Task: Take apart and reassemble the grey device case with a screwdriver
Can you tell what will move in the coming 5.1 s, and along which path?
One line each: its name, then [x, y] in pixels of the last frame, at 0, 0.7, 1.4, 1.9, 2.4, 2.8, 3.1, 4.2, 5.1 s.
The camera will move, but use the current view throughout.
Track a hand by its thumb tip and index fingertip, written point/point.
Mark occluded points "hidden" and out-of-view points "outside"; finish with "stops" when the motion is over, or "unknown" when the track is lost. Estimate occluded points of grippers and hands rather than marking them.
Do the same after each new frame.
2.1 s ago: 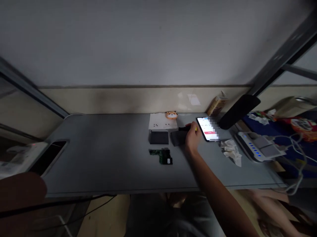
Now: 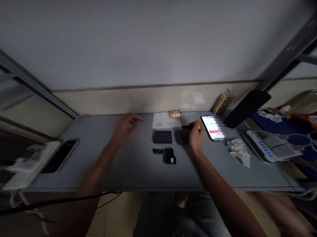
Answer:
black and yellow screwdriver: [192, 127] [191, 125] [191, 126] [192, 125] [199, 133] [178, 132] [180, 133] [171, 136] [172, 137]
green circuit board: [167, 155] [167, 155] [167, 155] [167, 155] [167, 155] [167, 155] [167, 155] [161, 135] [165, 137]
right hand: [199, 118]/[190, 125] [198, 118]/[190, 124] [199, 119]/[189, 124] [200, 118]/[190, 124] [190, 124]/[192, 131] [170, 134]/[173, 132] [172, 135]/[174, 134] [165, 140]/[165, 135] [167, 143]/[167, 137]

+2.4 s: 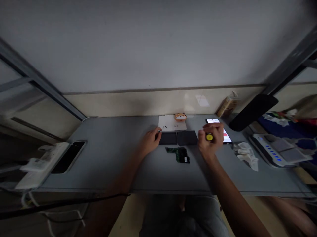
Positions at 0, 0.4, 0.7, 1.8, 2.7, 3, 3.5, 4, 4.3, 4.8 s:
black and yellow screwdriver: [208, 136] [185, 135] [187, 136] [178, 138] [179, 139] [200, 125] [196, 122] [195, 122] [196, 123] [196, 125]
green circuit board: [180, 154] [180, 154] [180, 154] [169, 138] [172, 139] stops
left hand: [160, 133]/[163, 131] [161, 134]/[162, 133] [160, 134]/[162, 133] [158, 135]/[160, 134] [158, 136]/[161, 136] [161, 133]/[164, 130] [177, 146]/[179, 133] [174, 145]/[177, 132] [174, 145]/[175, 136] [175, 144]/[174, 134]
right hand: [200, 128]/[201, 134] [176, 137]/[180, 135] [179, 138]/[181, 136] [172, 142]/[172, 137] [174, 146]/[173, 139] [194, 121]/[191, 126] [201, 114]/[193, 123] [199, 115]/[192, 122] [203, 112]/[193, 123] [204, 112]/[193, 124]

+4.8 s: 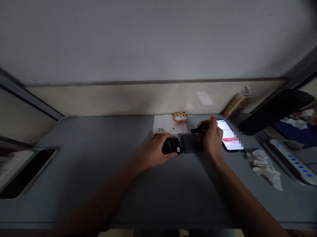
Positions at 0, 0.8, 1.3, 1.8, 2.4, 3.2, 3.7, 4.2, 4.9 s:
black and yellow screwdriver: [202, 129] [200, 129] [200, 130] [198, 130] [194, 134] [186, 126] [190, 123] [192, 126] [186, 124]
left hand: [174, 152]/[173, 140] [166, 135]/[170, 139] [166, 134]/[169, 139] [174, 151]/[175, 134] [174, 153]/[176, 138] [174, 153]/[175, 143] [174, 153]/[174, 145] stops
right hand: [214, 113]/[198, 127] [211, 115]/[197, 128] [210, 117]/[196, 129] [197, 121]/[194, 129] [190, 124]/[190, 133] [178, 119]/[183, 128] [180, 118]/[183, 125] [185, 116]/[188, 124] [197, 111]/[184, 118]

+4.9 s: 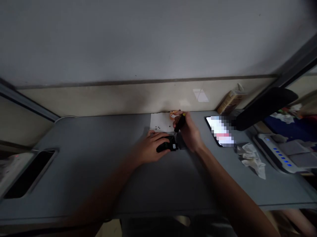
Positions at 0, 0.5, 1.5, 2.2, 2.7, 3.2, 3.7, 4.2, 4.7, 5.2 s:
black and yellow screwdriver: [180, 123] [184, 123] [188, 125] [190, 125] [191, 125] [190, 125] [189, 125] [190, 125] [185, 127] [183, 126]
left hand: [169, 149]/[170, 144] [168, 148]/[169, 144] [168, 150]/[168, 143] [169, 148]/[169, 141] [167, 142]/[167, 143] [167, 141]/[167, 142] [166, 141]/[166, 142] [167, 142]/[167, 142] [170, 151]/[171, 136] [170, 150]/[172, 137]
right hand: [190, 111]/[178, 117] [195, 108]/[180, 117] [191, 114]/[188, 124] [197, 108]/[191, 123] [203, 108]/[192, 123] [195, 110]/[191, 123] [195, 109]/[191, 124] [196, 108]/[191, 124] [188, 112]/[187, 125] [187, 114]/[186, 125]

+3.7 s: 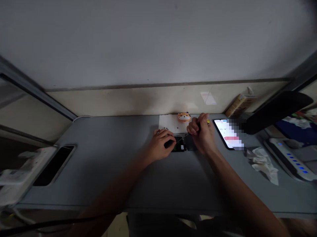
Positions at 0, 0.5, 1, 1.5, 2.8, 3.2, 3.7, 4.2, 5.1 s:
black and yellow screwdriver: [199, 126] [200, 127] [194, 128] [193, 128] [189, 129] [190, 126] [192, 127] [193, 126] [196, 124]
left hand: [175, 141]/[175, 143] [176, 142]/[176, 143] [178, 151]/[180, 137] [178, 151]/[180, 138] [177, 150]/[178, 145] [177, 149]/[177, 145] [178, 149]/[179, 144] [177, 149]/[178, 144] [168, 133]/[170, 131]
right hand: [206, 111]/[200, 126] [207, 110]/[201, 125] [198, 114]/[197, 126] [197, 115]/[195, 126] [197, 115]/[192, 121] [199, 114]/[191, 120] [195, 116]/[193, 122] [193, 116]/[190, 123] [200, 111]/[193, 124]

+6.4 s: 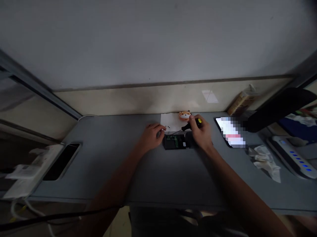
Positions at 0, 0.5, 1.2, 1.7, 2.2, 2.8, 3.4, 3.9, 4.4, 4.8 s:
black and yellow screwdriver: [190, 125] [188, 127] [176, 123] [181, 124] [182, 124] [184, 124] [182, 121] [179, 122] [199, 124] [210, 138]
left hand: [163, 131]/[166, 132] [165, 135]/[170, 137] [166, 135]/[169, 138] [165, 136]/[169, 138] [165, 136]/[170, 137] [165, 136]/[170, 138] [165, 136]/[170, 138] [163, 136]/[170, 137] [167, 143]/[170, 133] [168, 150]/[170, 134]
right hand: [190, 115]/[188, 124] [186, 117]/[187, 125] [170, 111]/[172, 115] [177, 112]/[182, 118] [177, 112]/[183, 120] [184, 110]/[186, 116] [190, 108]/[180, 116] [180, 111]/[177, 115] [186, 127]/[188, 125] [202, 146]/[195, 136]

